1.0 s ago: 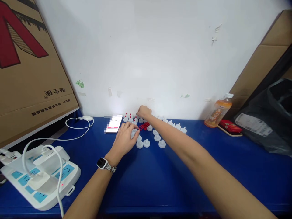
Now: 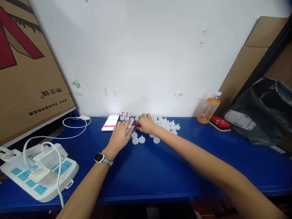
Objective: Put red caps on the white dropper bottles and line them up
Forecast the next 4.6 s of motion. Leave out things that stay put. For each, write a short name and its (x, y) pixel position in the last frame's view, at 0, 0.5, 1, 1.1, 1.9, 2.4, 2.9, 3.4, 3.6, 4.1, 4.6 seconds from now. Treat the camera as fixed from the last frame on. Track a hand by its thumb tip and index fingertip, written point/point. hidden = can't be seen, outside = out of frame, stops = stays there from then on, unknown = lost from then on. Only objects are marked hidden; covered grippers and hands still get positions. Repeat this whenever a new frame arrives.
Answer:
white plastic dropper top: (130, 126) (133, 127) (138, 128) (138, 129) (135, 127) (138, 118) (133, 116) stops
white plastic dropper top: hidden hidden hidden hidden hidden hidden (132, 134) (131, 134) (129, 129) (132, 125) (134, 127)
small red cap: hidden (140, 119) (141, 124) (141, 125) (138, 125) (142, 115) (137, 114) (133, 113) stops
left hand: (133, 127)/(132, 123) (138, 128)/(137, 126) (142, 131)/(141, 127) (142, 130)/(141, 127) (138, 128)/(137, 118) (139, 127)/(135, 118) (139, 135)/(136, 136) (138, 132)/(136, 134) (132, 126)/(132, 119) (135, 128)/(135, 123) (137, 129)/(136, 125)
right hand: (137, 127)/(138, 127) (139, 121)/(139, 119) (141, 122)/(141, 122) (141, 122)/(141, 123) (139, 121)/(139, 125) (140, 114)/(143, 115) (134, 113)/(133, 112) (137, 115)/(138, 116) (137, 114)/(138, 116) (142, 126)/(142, 126) (140, 126)/(141, 126)

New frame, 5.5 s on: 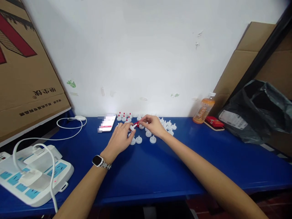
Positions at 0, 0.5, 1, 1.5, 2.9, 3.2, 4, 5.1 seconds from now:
white plastic dropper top: (132, 128) (137, 129) (137, 126) (136, 124) (133, 119) stops
white plastic dropper top: hidden hidden hidden hidden (126, 129) (128, 126) (129, 125) (135, 128)
small red cap: (139, 122) (142, 123) (140, 124) (140, 122) (133, 115) stops
left hand: (135, 130)/(135, 126) (140, 132)/(140, 126) (140, 129)/(140, 122) (138, 130)/(134, 117) (131, 126)/(130, 123) (133, 126)/(132, 123) (131, 126)/(131, 127) (139, 132)/(139, 131)
right hand: (139, 122)/(140, 123) (143, 124)/(143, 124) (141, 120)/(142, 125) (139, 119)/(142, 119) (135, 109)/(135, 109) (131, 120)/(132, 124) (135, 124)/(134, 125) (136, 122)/(139, 126)

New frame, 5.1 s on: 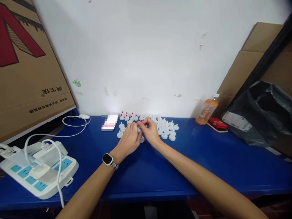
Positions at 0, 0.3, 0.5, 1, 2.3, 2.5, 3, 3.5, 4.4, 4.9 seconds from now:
white plastic dropper top: (138, 127) (137, 124) (138, 113) (137, 116) hidden hidden hidden hidden hidden hidden
white plastic dropper top: (135, 140) (135, 140) (135, 140) (134, 139) (130, 127) (133, 126) (135, 127) (138, 129) (138, 130) (141, 130)
small red cap: (139, 124) (140, 123) (141, 110) hidden (137, 112) stops
small red cap: hidden hidden hidden hidden hidden hidden (149, 120) (146, 122) (143, 124) (143, 126)
left hand: (142, 131)/(141, 130) (140, 128)/(135, 115) (135, 128)/(135, 124) (138, 137)/(135, 135) (138, 126)/(137, 124) (139, 127)/(139, 121) (142, 129)/(142, 124) (145, 130)/(145, 124) (144, 132)/(141, 119) (146, 134)/(141, 118)
right hand: (139, 121)/(142, 126) (137, 118)/(140, 119) (141, 110)/(142, 110) (138, 113)/(136, 114) (140, 123)/(140, 124) (141, 124)/(142, 125) (149, 121)/(150, 124) (148, 122)/(147, 122) (146, 124)/(143, 125) (144, 125)/(146, 127)

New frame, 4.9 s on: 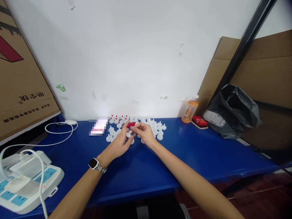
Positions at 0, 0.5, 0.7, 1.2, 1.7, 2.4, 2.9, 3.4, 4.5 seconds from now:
white plastic dropper top: (129, 133) (128, 133) (129, 132) (133, 119) (140, 119) (139, 119) hidden hidden (138, 121)
white plastic dropper top: (132, 142) (132, 142) (132, 142) (132, 142) (132, 142) (132, 142) (132, 142) (131, 140) (130, 131)
small red cap: (131, 128) (130, 129) (132, 129) (135, 116) (137, 115) (139, 114) hidden hidden (138, 117)
left hand: (134, 136)/(129, 121) (133, 135)/(128, 120) (134, 135)/(128, 120) (133, 140)/(132, 140) (133, 137)/(133, 140) (133, 137)/(132, 140) (135, 137)/(132, 138) (134, 143)/(131, 139) (133, 134)/(133, 129)
right hand: (132, 128)/(134, 129) (129, 129)/(133, 130) (130, 128)/(133, 126) (137, 116)/(137, 116) (141, 117)/(140, 117) (140, 117)/(138, 117) (139, 126)/(138, 126) (132, 128)/(133, 128) (133, 125)/(133, 129)

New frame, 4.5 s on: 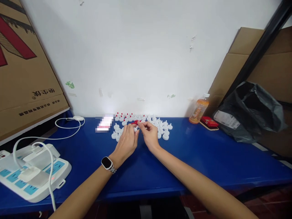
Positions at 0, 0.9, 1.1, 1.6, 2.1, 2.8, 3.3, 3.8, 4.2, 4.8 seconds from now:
white plastic dropper top: (136, 129) (134, 123) (130, 119) (126, 118) stops
white plastic dropper top: hidden hidden hidden hidden (122, 130) (124, 123) (127, 127) (133, 130) (137, 132) (136, 131)
small red cap: (138, 123) (137, 118) (131, 114) (126, 113) (128, 117) stops
left hand: (139, 131)/(138, 127) (125, 126)/(127, 125) (123, 125)/(124, 126) (124, 125)/(124, 127) (128, 126)/(127, 128) (128, 125)/(126, 124) (130, 127)/(128, 131) (137, 132)/(135, 135) (139, 134)/(137, 137) (138, 134)/(137, 134)
right hand: (139, 122)/(138, 127) (137, 120)/(137, 120) (132, 116)/(131, 116) (126, 117)/(125, 116) (136, 115)/(135, 116) (133, 121)/(133, 121) (137, 123)/(138, 124) (139, 123)/(138, 125) (138, 125)/(138, 127) (137, 125)/(136, 130)

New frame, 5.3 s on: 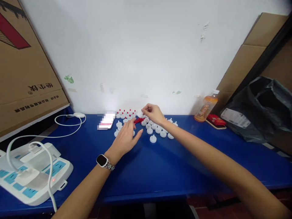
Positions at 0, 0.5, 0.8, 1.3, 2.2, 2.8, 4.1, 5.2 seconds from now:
white plastic dropper top: hidden hidden hidden hidden (131, 125) (133, 126) (139, 128) (136, 126)
small red cap: (143, 111) (138, 110) (137, 110) hidden hidden hidden hidden hidden
left hand: (142, 130)/(138, 120) (140, 132)/(139, 128) (141, 132)/(140, 131) (141, 132)/(140, 131) (135, 126)/(134, 121) (137, 128)/(136, 124) (143, 131)/(141, 120) (138, 127)/(133, 116)
right hand: (142, 111)/(142, 112) (140, 113)/(137, 113) (136, 113)/(135, 113) (140, 112)/(140, 111) (145, 121)/(145, 120) (141, 123)/(141, 122) (141, 122)/(142, 125) (138, 122)/(139, 126)

